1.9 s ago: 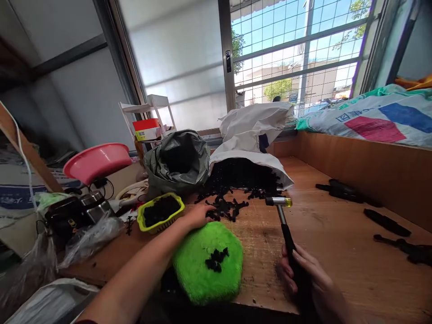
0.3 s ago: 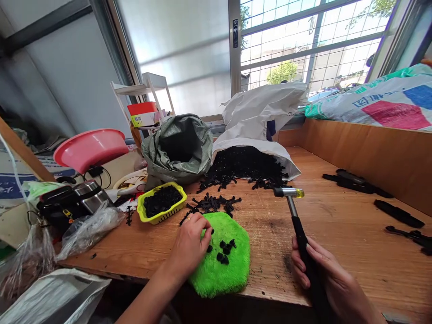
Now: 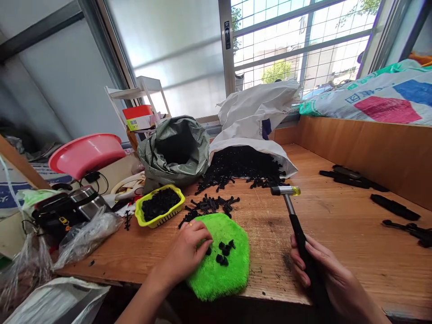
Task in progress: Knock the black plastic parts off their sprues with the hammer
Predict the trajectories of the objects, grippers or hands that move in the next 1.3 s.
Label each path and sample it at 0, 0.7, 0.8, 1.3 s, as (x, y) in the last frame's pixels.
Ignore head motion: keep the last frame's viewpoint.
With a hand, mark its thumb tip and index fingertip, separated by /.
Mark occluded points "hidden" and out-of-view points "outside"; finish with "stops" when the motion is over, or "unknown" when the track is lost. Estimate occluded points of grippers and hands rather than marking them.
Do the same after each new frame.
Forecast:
small black plastic part: (209, 251) (210, 239) stops
left hand: (211, 240)/(212, 246) (191, 216)/(190, 215) stops

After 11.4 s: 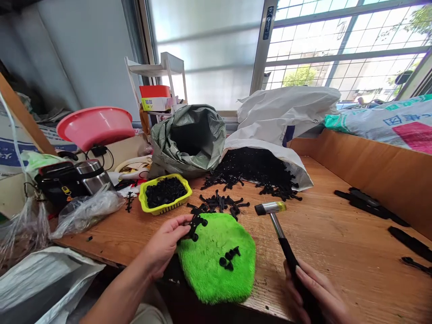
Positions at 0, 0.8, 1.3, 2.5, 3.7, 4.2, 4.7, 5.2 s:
small hammer with black handle: hidden (289, 256) (287, 257) hidden hidden hidden (318, 255) (320, 256)
black branched plastic sprue: (194, 226) (215, 237) (214, 237) (214, 237) (212, 237) (150, 236) hidden hidden
left hand: (196, 229)/(201, 225) (224, 239)/(214, 235) (222, 239)/(213, 235) (220, 240)/(209, 234) (219, 241)/(210, 235) (155, 239)/(156, 230) (98, 254)/(98, 255) (209, 258)/(222, 262)

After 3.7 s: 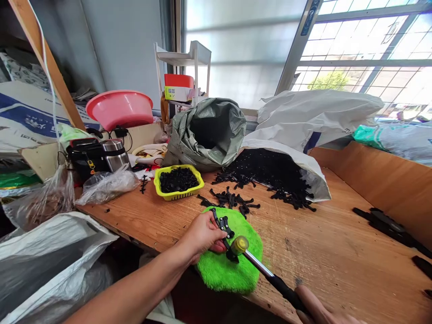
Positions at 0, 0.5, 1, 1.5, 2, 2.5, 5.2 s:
black branched plastic sprue: (223, 228) (168, 215) hidden hidden hidden hidden hidden
left hand: (230, 233)/(221, 226) (174, 218)/(173, 210) (118, 223)/(117, 224) (219, 246)/(230, 253) (232, 255)/(234, 263) (248, 243)/(251, 247) (211, 220)/(210, 217)

